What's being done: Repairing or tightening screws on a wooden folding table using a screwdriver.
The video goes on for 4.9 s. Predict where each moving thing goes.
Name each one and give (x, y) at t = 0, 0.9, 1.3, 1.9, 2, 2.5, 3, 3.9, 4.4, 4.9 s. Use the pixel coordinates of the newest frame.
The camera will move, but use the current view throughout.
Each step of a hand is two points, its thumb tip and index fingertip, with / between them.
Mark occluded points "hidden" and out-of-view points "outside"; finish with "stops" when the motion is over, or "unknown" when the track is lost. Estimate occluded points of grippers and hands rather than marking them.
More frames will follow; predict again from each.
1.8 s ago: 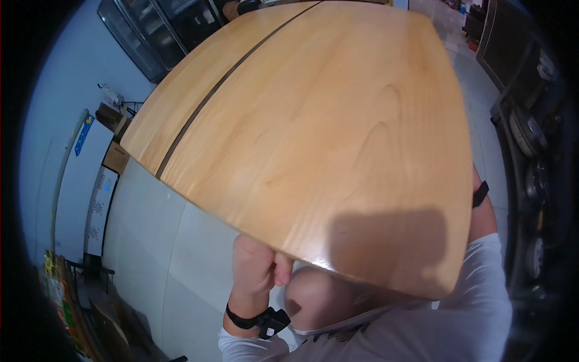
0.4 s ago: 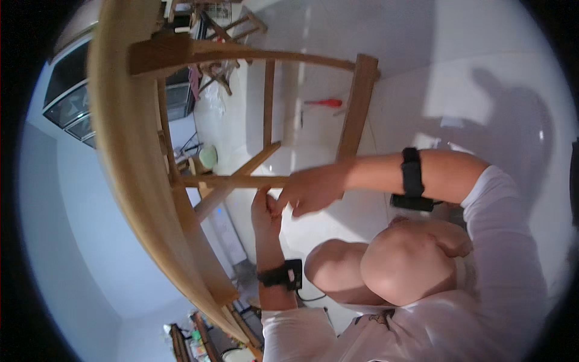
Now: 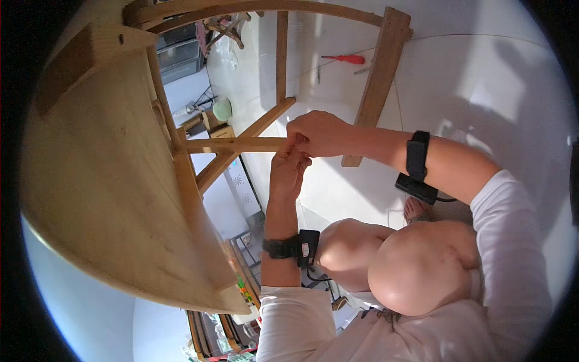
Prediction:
left hand: (298, 144)/(303, 136) (270, 162)/(273, 153) (230, 161)/(233, 157) (242, 155)/(235, 151) (243, 155)/(237, 150) (255, 192)/(250, 186) (258, 191)/(253, 185) (263, 195)/(257, 188) stops
right hand: (302, 147)/(300, 143) (304, 155)/(303, 155) (277, 143)/(279, 142) (234, 143)/(235, 140) (234, 143)/(233, 141) stops

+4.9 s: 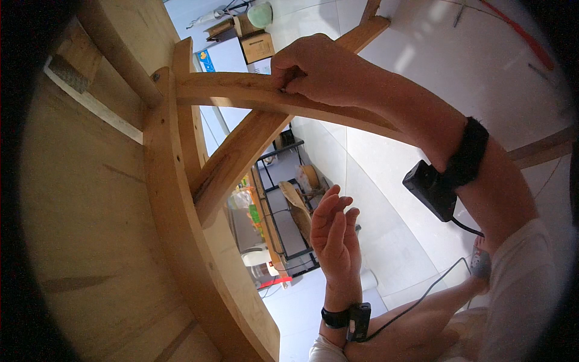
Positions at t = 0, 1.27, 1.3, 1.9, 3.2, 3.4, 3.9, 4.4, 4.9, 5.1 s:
right hand: (286, 84)/(282, 84) (287, 85)/(288, 82) (285, 84)/(287, 82) (286, 84)/(284, 83) (285, 81)/(286, 82) (286, 84)/(285, 84) (283, 83)/(286, 83) (281, 82)/(289, 82) (277, 87)/(294, 79) (273, 87)/(300, 84)

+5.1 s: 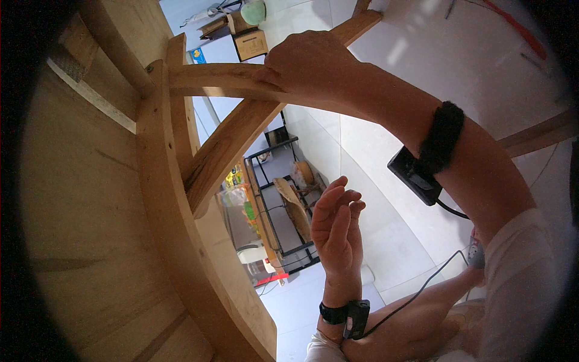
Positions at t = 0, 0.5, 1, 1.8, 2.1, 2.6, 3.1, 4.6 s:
left hand: (341, 211)/(336, 187) (342, 213)/(336, 190) (344, 213)/(337, 189) (343, 216)/(338, 195) (345, 217)/(339, 196) (347, 219)/(343, 196) (350, 215)/(345, 192) (343, 219)/(338, 198)
right hand: (263, 78)/(290, 75) (276, 70)/(272, 66) (272, 74)/(279, 71) (271, 74)/(274, 72) (273, 73)/(273, 72) (274, 75)/(277, 73) (274, 73)/(275, 72) (267, 92)/(261, 75)

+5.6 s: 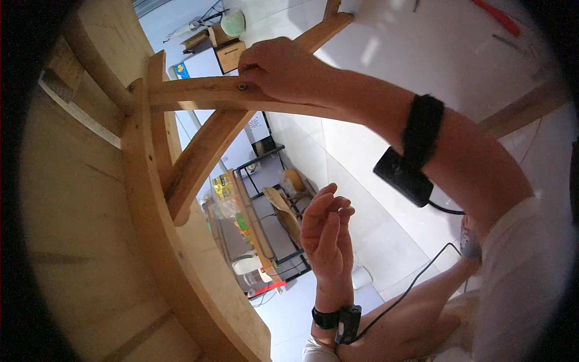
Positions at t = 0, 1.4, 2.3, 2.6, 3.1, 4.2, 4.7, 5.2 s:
red screwdriver: (494, 13) (494, 13) (474, 3) outside outside hidden hidden hidden
left hand: (331, 218)/(324, 195) (319, 205)/(318, 179) (308, 204)/(310, 197) (309, 198)/(309, 181) (307, 196)/(308, 178) unknown
right hand: (245, 80)/(251, 77) (478, 165)/(468, 151) (481, 18)/(483, 1) (482, 32)/(480, 26) (478, 29)/(474, 25) unknown

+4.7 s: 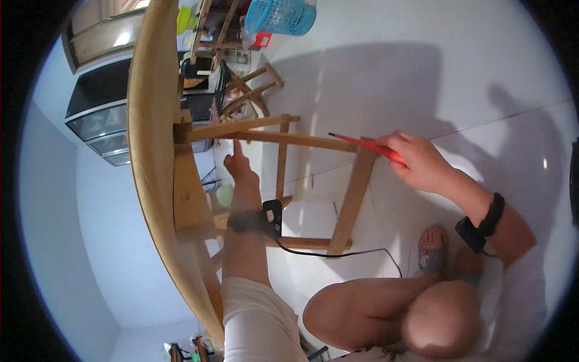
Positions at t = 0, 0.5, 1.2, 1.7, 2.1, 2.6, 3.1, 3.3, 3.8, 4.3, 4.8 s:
red screwdriver: (373, 147) (420, 109) (366, 66) (307, 56) (358, 20) outside hidden hidden hidden hidden outside
left hand: (233, 140)/(238, 152) (224, 119)/(220, 140) (232, 128)/(226, 132) (236, 137)/(229, 138) (243, 134)/(238, 142) (244, 132)/(245, 152) (308, 110)/(286, 114) (503, 194)/(489, 131) (241, 154)/(237, 169) (257, 158)/(264, 165) (272, 158)/(274, 169)
right hand: (397, 157)/(385, 141) (441, 127)/(431, 109) (388, 72)/(373, 63) (321, 72)/(311, 62) (369, 29)/(359, 21) outside unknown

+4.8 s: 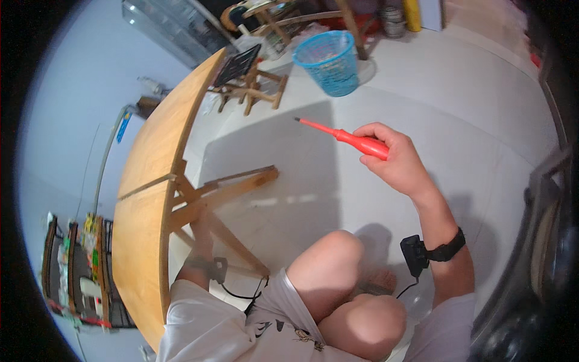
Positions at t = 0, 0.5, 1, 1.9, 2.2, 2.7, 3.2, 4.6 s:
red screwdriver: (344, 137) (250, 190) (237, 209) (233, 211) (231, 211) (233, 211) (228, 212) (228, 211)
dark metal screw: (194, 211) (194, 211) (194, 211) (212, 203) (211, 202) (207, 205) stops
left hand: (206, 202)/(203, 201) (199, 222)/(193, 219) (195, 216)/(195, 214) (195, 217)/(196, 214) (195, 216)/(195, 212) (196, 218)/(196, 217) (201, 218)/(196, 217) (202, 218)/(197, 216)
right hand: (368, 157)/(362, 137) (271, 190)/(261, 182) (256, 219)/(245, 210) (249, 220)/(243, 213) (246, 221)/(242, 216) (243, 216)/(244, 211) (246, 218)/(232, 209) (239, 217)/(233, 210)

